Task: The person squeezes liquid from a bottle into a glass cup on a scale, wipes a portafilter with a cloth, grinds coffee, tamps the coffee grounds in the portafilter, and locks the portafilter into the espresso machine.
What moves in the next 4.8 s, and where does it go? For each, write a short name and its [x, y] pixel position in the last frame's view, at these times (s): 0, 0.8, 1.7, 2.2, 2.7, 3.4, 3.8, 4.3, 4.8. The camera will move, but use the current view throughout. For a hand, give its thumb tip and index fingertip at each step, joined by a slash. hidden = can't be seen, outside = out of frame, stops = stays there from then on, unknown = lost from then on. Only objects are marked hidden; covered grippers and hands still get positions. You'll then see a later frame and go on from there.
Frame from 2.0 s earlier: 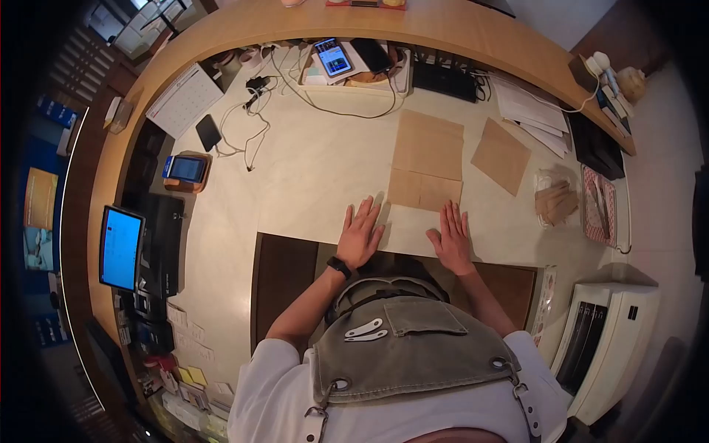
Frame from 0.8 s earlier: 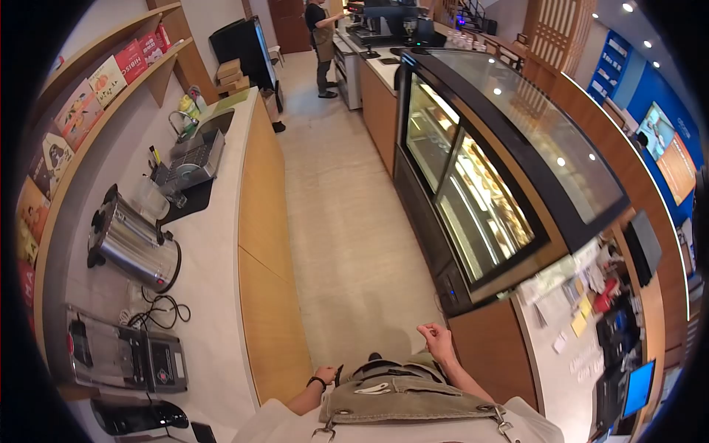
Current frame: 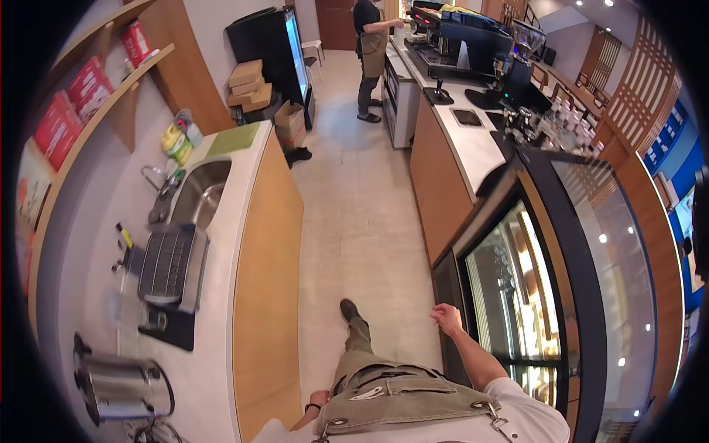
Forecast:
clear cup: hidden hidden hidden hidden [441, 10] [459, 21] outside outside [390, 55]
left hand: [331, 392]/[333, 395] [315, 171]/[316, 173] [321, 87]/[321, 89] [385, 17]/[386, 18] [439, 7]/[440, 8] [459, 21]/[459, 18] outside outside [393, 50]/[401, 55]
right hand: [431, 314]/[434, 311] [401, 166]/[405, 176] [380, 94]/[384, 97] [397, 75]/[396, 79] [387, 88]/[386, 93] [395, 76]/[393, 80] [377, 92]/[376, 95] [384, 65]/[386, 70] [391, 53]/[398, 57]

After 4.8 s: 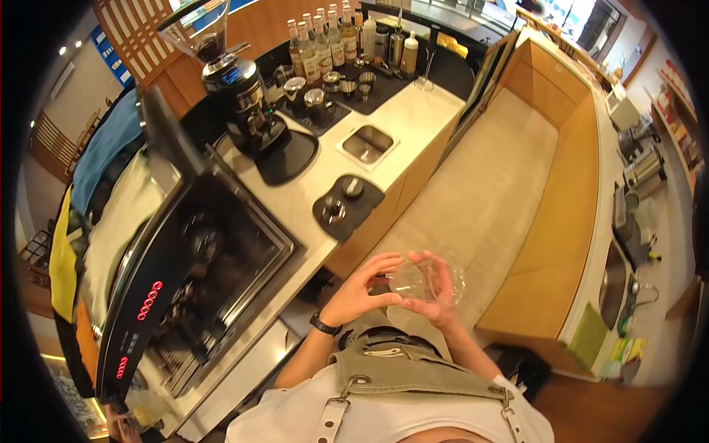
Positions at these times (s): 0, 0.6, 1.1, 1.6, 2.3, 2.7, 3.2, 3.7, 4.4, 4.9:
clear cup: [427, 282] [470, 133] [462, 86] [452, 77] [415, 101] stops
small black digital scale: hidden hidden [351, 75] [394, 51] [414, 121] [414, 115] stops
squeeze bottle of brown syrup: [409, 54] [409, 54] [409, 54] [409, 54] [409, 54] [409, 54] [409, 54] [410, 53] [444, 47] [478, 121]
small white bottle cap: hidden [412, 33] [412, 33] [412, 33] [412, 33] [412, 33] [412, 33] [411, 32] [445, 23] [473, 79]
left hand: [400, 298]/[402, 262] [378, 59]/[375, 57] [358, 81]/[345, 67] [403, 54]/[386, 35] [424, 117]/[395, 99] [412, 112]/[384, 95] [416, 34]/[407, 27] [415, 34]/[411, 32] [451, 31]/[444, 19] [464, 89]/[474, 75]
right hand: [401, 304]/[423, 254] [453, 141]/[469, 123] [456, 97]/[455, 84] [447, 91]/[444, 73] [421, 115]/[410, 96] [434, 120]/[428, 101] [440, 119]/[429, 110] [439, 120]/[438, 120] [454, 59]/[458, 38] [485, 121]/[472, 110]

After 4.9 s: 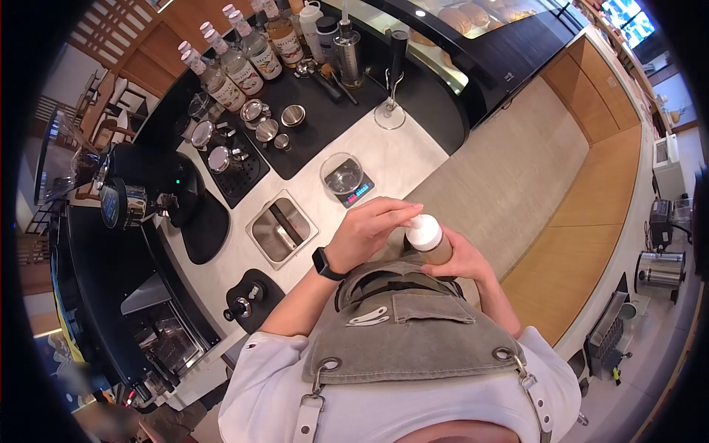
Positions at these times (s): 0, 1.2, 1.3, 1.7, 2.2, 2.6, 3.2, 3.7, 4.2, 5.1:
squeeze bottle of brown syrup: [430, 241] [472, 198] [471, 199] [448, 189] [395, 146] [379, 145] [373, 145] [372, 139] stops
small white bottle cap: [412, 221] [397, 153] [396, 150] [393, 155] stops
left hand: [397, 224]/[422, 207] [411, 153]/[401, 142] [408, 157]/[397, 143] [397, 194]/[390, 183] [395, 215]/[377, 181] [382, 207]/[368, 173] [377, 201]/[366, 170] [418, 230]/[420, 206] [416, 236]/[407, 234] [428, 231]/[422, 226]
right hand: [425, 269]/[421, 229] [477, 218]/[469, 188] [474, 219]/[467, 188] [442, 213]/[439, 180] [420, 158]/[399, 130] [392, 150]/[377, 136] [383, 157]/[373, 138] [382, 152]/[373, 133] [385, 151]/[377, 133] [397, 155]/[376, 126]

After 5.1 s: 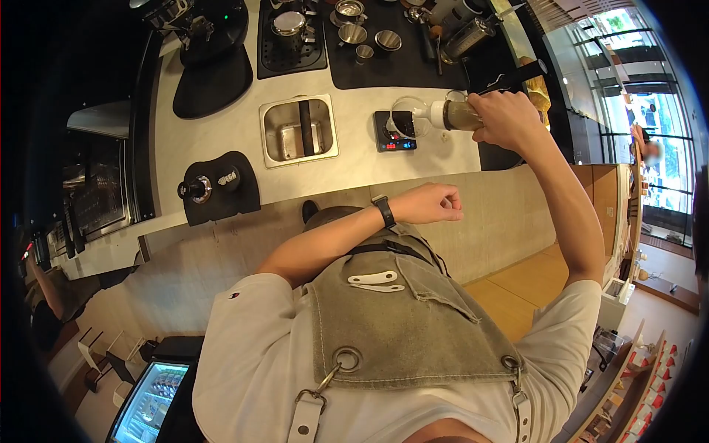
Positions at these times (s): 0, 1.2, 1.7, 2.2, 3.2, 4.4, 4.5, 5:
squeeze bottle of brown syrup: [459, 115] [461, 130] [481, 188] [465, 191] [508, 132] [482, 68] stops
small white bottle cap: [444, 136] hidden [477, 143] [487, 149] [536, 81] hidden hidden [510, 47]
left hand: [460, 218]/[452, 211] [469, 142]/[467, 132] [483, 152]/[479, 137] [489, 152]/[490, 142] [540, 126]/[537, 74] [505, 55]/[512, 44] [512, 53]/[516, 43] [333, 201]/[337, 207]
right hand: [482, 142]/[484, 108] [473, 164]/[468, 124] [491, 209]/[491, 176] [475, 211]/[479, 183] [508, 177]/[532, 145] [429, 263]/[419, 267] [426, 265]/[417, 269] [432, 242]/[433, 245]

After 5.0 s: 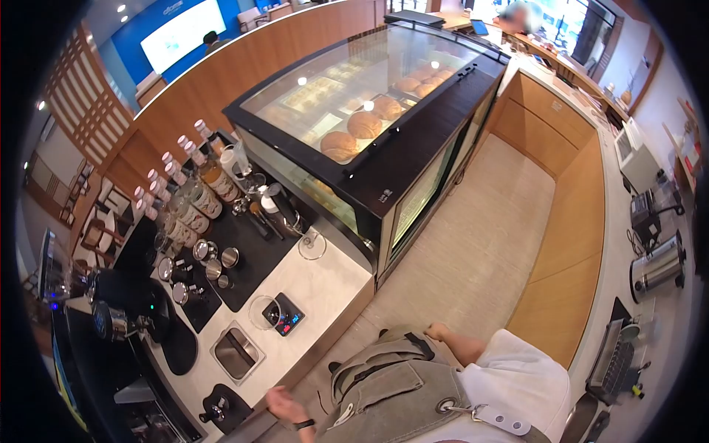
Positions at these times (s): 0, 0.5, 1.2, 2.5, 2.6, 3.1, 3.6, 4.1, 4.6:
left hand: [271, 391]/[282, 390] [319, 396]/[321, 401] [291, 422]/[289, 426] [288, 421]/[286, 421] [288, 420]/[286, 419] [287, 418]/[286, 417] [287, 416]/[287, 415] [286, 415]/[282, 414] [298, 421]/[295, 418]
right hand: [421, 333]/[428, 333] [395, 341]/[398, 340] [377, 396]/[380, 393] [376, 391]/[378, 390] [378, 393]/[379, 391] [378, 394]/[381, 392] [377, 393]/[379, 391] [380, 395]/[383, 393] [373, 378]/[377, 375]

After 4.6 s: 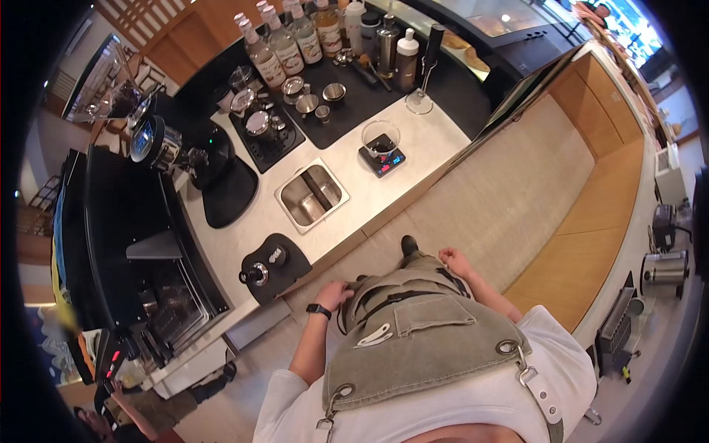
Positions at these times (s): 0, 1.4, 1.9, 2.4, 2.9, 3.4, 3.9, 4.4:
clear cup: [381, 140] [295, 365] [254, 429] [220, 442] [173, 394] [173, 381] stops
small black digital scale: [382, 157] [327, 212] [215, 380] [177, 382] stops
left hand: [353, 293]/[346, 290] [305, 376]/[271, 386] [253, 430]/outside [216, 440]/outside [179, 396]/[165, 394] [181, 380]/[167, 377] [175, 404]/[167, 402] [161, 391]/[156, 385]
right hand: [438, 254]/[439, 254] [330, 246]/[318, 213] [223, 392]/[207, 379] [183, 393]/[175, 382] [205, 392]/[199, 387] [208, 393]/[207, 390] [162, 340]/[156, 328] [156, 354]/[156, 353]

